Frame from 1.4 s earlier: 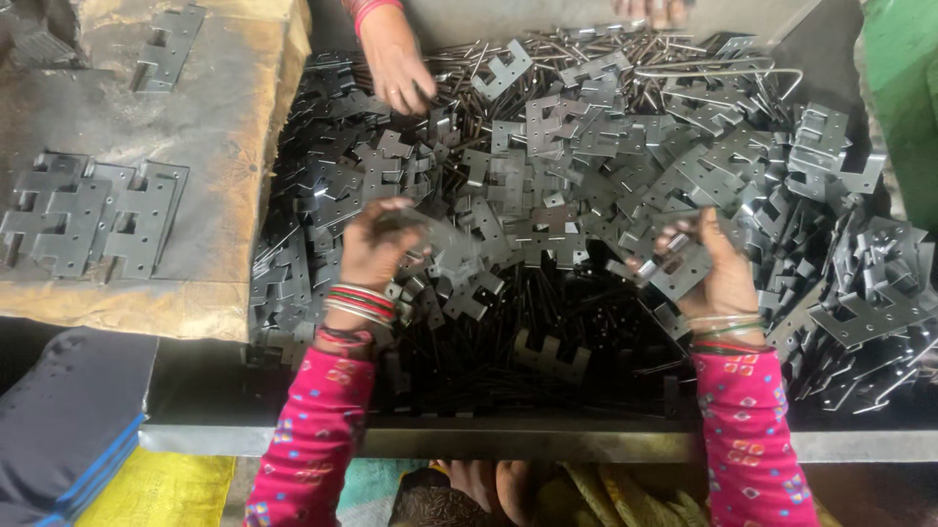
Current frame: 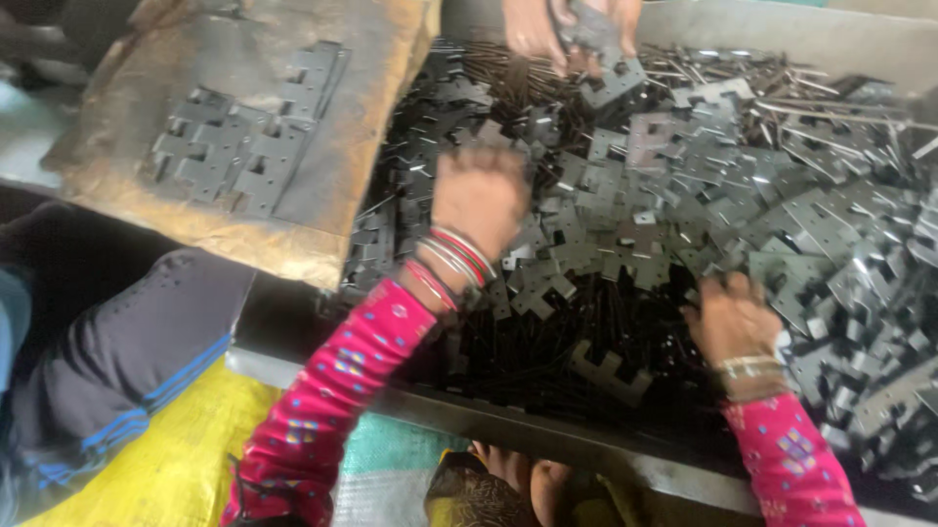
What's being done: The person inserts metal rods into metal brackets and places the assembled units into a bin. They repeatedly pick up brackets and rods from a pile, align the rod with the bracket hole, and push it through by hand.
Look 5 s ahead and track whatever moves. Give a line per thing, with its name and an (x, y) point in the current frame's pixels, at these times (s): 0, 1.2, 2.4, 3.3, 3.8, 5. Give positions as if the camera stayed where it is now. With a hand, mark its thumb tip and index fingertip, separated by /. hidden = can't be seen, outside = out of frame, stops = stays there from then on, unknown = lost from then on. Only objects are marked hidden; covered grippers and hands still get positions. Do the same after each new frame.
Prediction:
steel hinge leaf: hidden (600, 219) (451, 167) (283, 137) stops
steel hinge leaf: (784, 275) (670, 283) (460, 155) (290, 136) stops
steel hinge leaf: hidden hidden hidden (788, 267) (698, 289) (716, 296)
steel hinge leaf: hidden hidden hidden (640, 240) (612, 250) (588, 248)
left hand: (511, 191)/(506, 173) (585, 216)/(579, 219) (415, 203)/(431, 182) (640, 281)/(661, 259) (606, 250)/(606, 241) (602, 256)/(594, 222)
right hand: (692, 314)/(703, 288) (676, 315)/(671, 289) (761, 302)/(781, 284) (857, 287)/(868, 281) (730, 272)/(720, 275) (714, 274)/(697, 266)

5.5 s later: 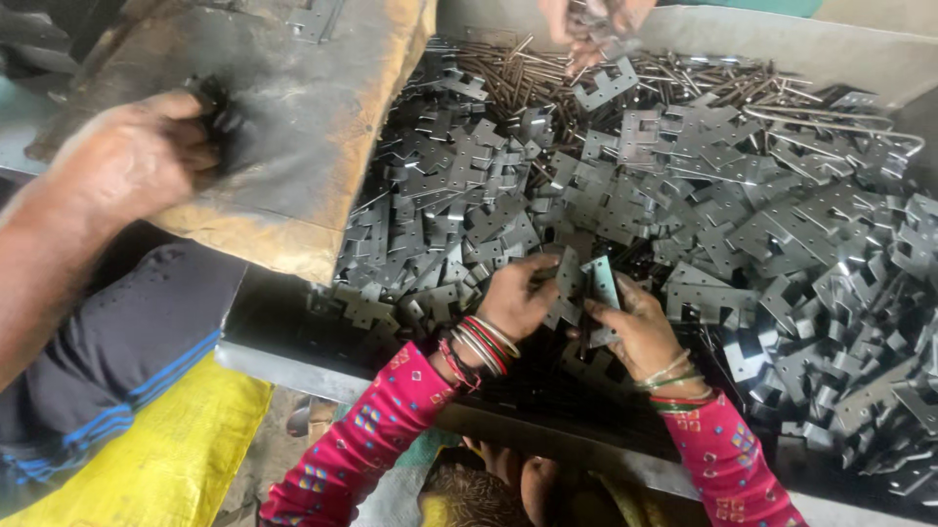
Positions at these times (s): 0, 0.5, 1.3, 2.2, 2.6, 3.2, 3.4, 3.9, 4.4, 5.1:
steel hinge leaf: (602, 297) (607, 282) (251, 130) (250, 146) (250, 146) (250, 146) (250, 146) (250, 146) hidden hidden
steel hinge leaf: (564, 288) (571, 269) (239, 131) (229, 141) (229, 141) (229, 141) (229, 141) (229, 141) hidden hidden
steel hinge leaf: hidden (712, 296) (712, 292) (816, 267) (659, 286) (759, 262) (754, 290) (668, 291) (577, 268) (233, 127)
steel hinge leaf: hidden hidden hidden hidden (551, 261) (538, 281) (574, 292) (564, 233) (566, 264) (220, 131)
metal rod: hidden hidden hidden hidden hidden (670, 273) (737, 282) (647, 296) hidden hidden
left hand: (554, 284)/(556, 260) (581, 296)/(568, 251) (239, 136)/(227, 93) (576, 266)/(580, 259) (544, 259)/(548, 249) (555, 323)/(543, 306) (575, 298)/(565, 290) (563, 248)/(563, 229) (554, 280)/(565, 258) (240, 140)/(205, 112)
right hand: (589, 307)/(582, 277) (608, 287)/(597, 258) (655, 316)/(669, 291) (836, 297)/(816, 279) (645, 292)/(655, 291) (719, 260)/(717, 258) (777, 256)/(755, 258) (653, 275)/(630, 260) (687, 289)/(698, 262) (679, 260)/(679, 250)

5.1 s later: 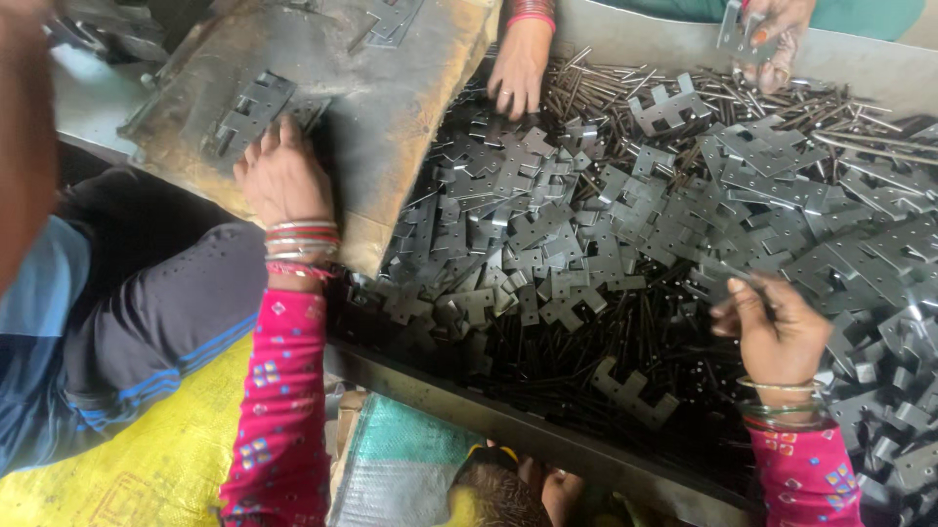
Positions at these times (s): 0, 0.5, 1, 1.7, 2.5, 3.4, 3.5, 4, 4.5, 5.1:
steel hinge leaf: (305, 117) (310, 141) (310, 141) (310, 141) hidden hidden hidden hidden hidden hidden
steel hinge leaf: (293, 120) (292, 140) (292, 140) (292, 140) hidden hidden hidden hidden hidden hidden
steel hinge leaf: (740, 283) (911, 315) (657, 306) (774, 311) (526, 189) (309, 139) (309, 139) (309, 139) (309, 139) hidden
steel hinge leaf: hidden hidden (615, 306) (567, 222) (516, 191) (292, 137) (292, 137) (292, 137) (292, 137) hidden
steel hinge leaf: hidden hidden hidden hidden (675, 224) (853, 291) (814, 288) (668, 281) (836, 280) (725, 287)
metal rod: hidden hidden hidden hidden hidden hidden hidden hidden (774, 276) (698, 294)
left hand: (309, 130)/(281, 101) (600, 305)/(601, 305) (617, 308)/(624, 285) (545, 238)/(552, 197) (490, 232)/(494, 202) (610, 286)/(618, 272) (600, 283)/(613, 262) (603, 270)/(601, 254) (587, 308)/(605, 290) (604, 277)/(607, 263)
right hand: (735, 285)/(735, 275) (921, 296)/(895, 283) (653, 315)/(663, 308) (801, 268)/(783, 271) (653, 270)/(670, 247) (868, 266)/(851, 253) (819, 264)/(804, 255) (673, 298)/(678, 282) (848, 253)/(828, 261) (711, 270)/(699, 260)

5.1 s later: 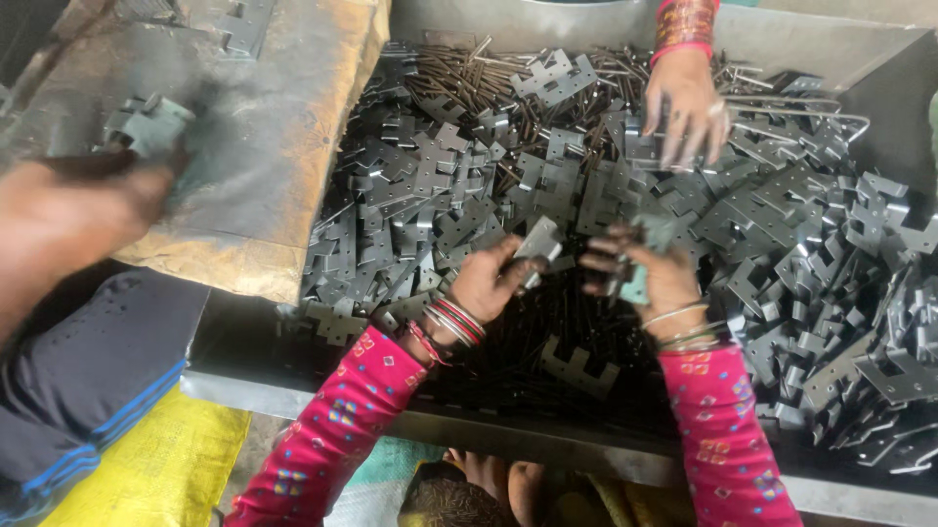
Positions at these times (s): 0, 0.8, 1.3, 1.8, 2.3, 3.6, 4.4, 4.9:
steel hinge leaf: (640, 256) (202, 137) (199, 158) (199, 158) (199, 158) hidden hidden hidden
steel hinge leaf: (536, 249) (178, 139) (176, 157) (176, 157) (176, 157) hidden hidden hidden
steel hinge leaf: hidden (544, 240) (677, 180) (614, 267) (719, 234) (193, 163) stops
steel hinge leaf: hidden hidden hidden (524, 233) (456, 182) (170, 164) stops
steel hinge leaf: hidden hidden hidden hidden hidden (618, 220) (577, 249) (687, 233)
steel hinge leaf: hidden hidden hidden hidden hidden hidden (491, 219) (454, 174)
left hand: (530, 265)/(532, 251) (230, 161)/(200, 141) (524, 267)/(533, 251) (539, 229)/(540, 232) (446, 190)/(450, 178) (429, 204)/(429, 188) (489, 208)/(490, 195) (444, 196)/(445, 166)
right hand: (626, 242)/(615, 234) (542, 288)/(544, 251) (723, 209)/(722, 192) (606, 282)/(625, 274) (721, 209)/(704, 211) (655, 204)/(656, 199) (592, 270)/(585, 243) (695, 199)/(695, 201)

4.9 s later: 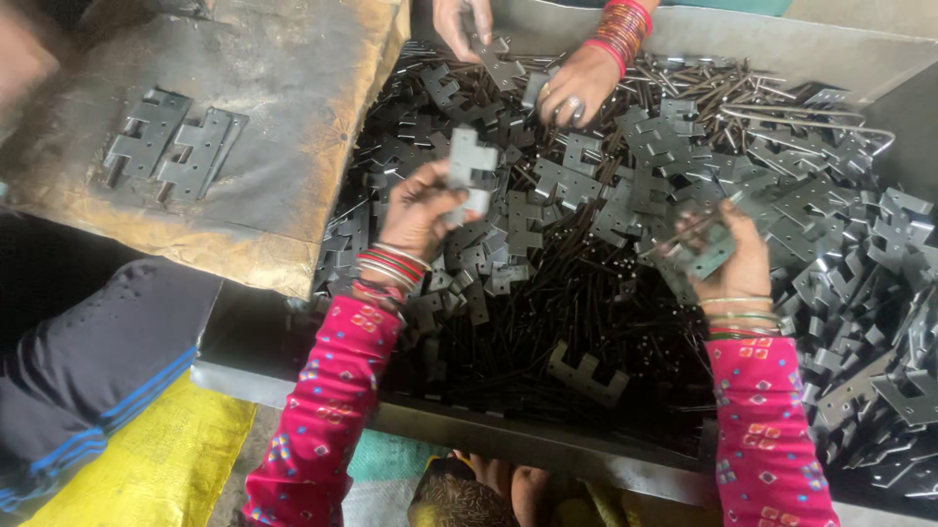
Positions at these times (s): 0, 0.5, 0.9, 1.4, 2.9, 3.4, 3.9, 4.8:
steel hinge leaf: (703, 242) (580, 232) (249, 109) (213, 152) hidden hidden hidden hidden
steel hinge leaf: (469, 174) (546, 236) (237, 110) (190, 152) hidden hidden hidden hidden
steel hinge leaf: hidden hidden (637, 218) (783, 231) (539, 234) (346, 130) (211, 159) hidden
steel hinge leaf: hidden hidden hidden (514, 225) (527, 235) (339, 134) (187, 160) hidden
steel hinge leaf: hidden hidden hidden hidden hidden (662, 204) (707, 168) (594, 237)
metal rod: (692, 228) (584, 226) hidden hidden hidden hidden hidden hidden
left hand: (459, 196)/(460, 166) (532, 262)/(528, 227) (236, 157)/(221, 125) (502, 245)/(507, 229) (520, 257)/(516, 226) (318, 187)/(326, 158) (452, 245)/(457, 231) (520, 259)/(526, 253)
right hand: (713, 207)/(713, 209) (588, 247)/(601, 236) (665, 208)/(674, 209) (851, 208)/(789, 191) (589, 235)/(599, 221) (686, 192)/(684, 190) (741, 202)/(750, 183) (604, 254)/(604, 233)

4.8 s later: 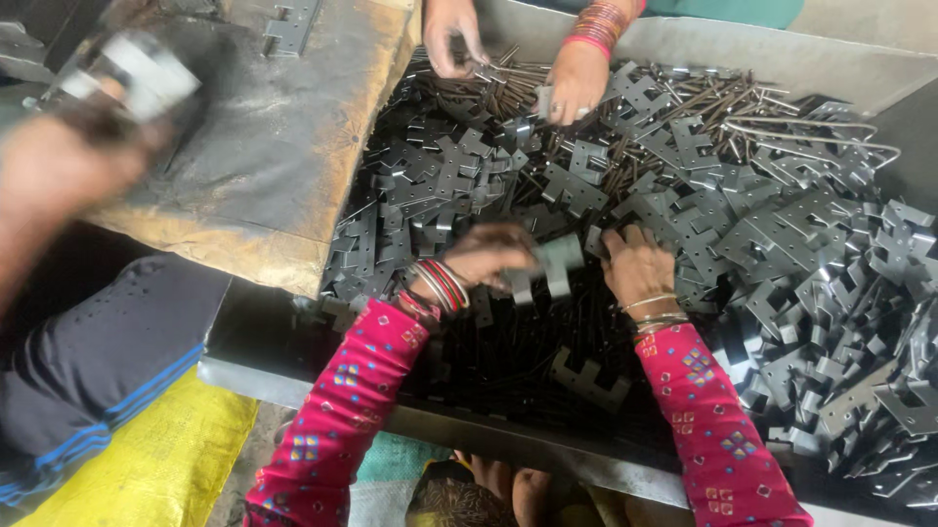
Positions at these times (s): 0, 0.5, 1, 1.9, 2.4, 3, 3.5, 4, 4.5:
steel hinge leaf: (598, 242) (597, 248) (570, 258) (543, 227) (399, 148) (238, 144) (238, 144) (238, 144) hidden
steel hinge leaf: (544, 266) (556, 260) (506, 220) (532, 227) (402, 150) (219, 147) (219, 147) (219, 147) hidden
steel hinge leaf: hidden hidden hidden hidden (669, 207) (692, 232) (600, 256) (588, 266) (697, 250)
steel hinge leaf: hidden hidden hidden hidden hidden hidden (536, 221) (541, 245) (465, 196)
left hand: (524, 261)/(531, 256) (526, 250)/(538, 245) (495, 211)/(494, 202) (517, 255)/(519, 230) (393, 198)/(399, 170) (470, 253)/(486, 226) (513, 265)/(533, 253) (539, 244)/(535, 227) (467, 185)/(475, 179)
right hand: (608, 259)/(608, 238) (609, 265)/(608, 236) (583, 274)/(579, 250) (607, 240)/(629, 222) (700, 202)/(696, 207) (738, 201)/(726, 196) (584, 273)/(596, 263) (573, 284)/(590, 274) (732, 198)/(707, 219)

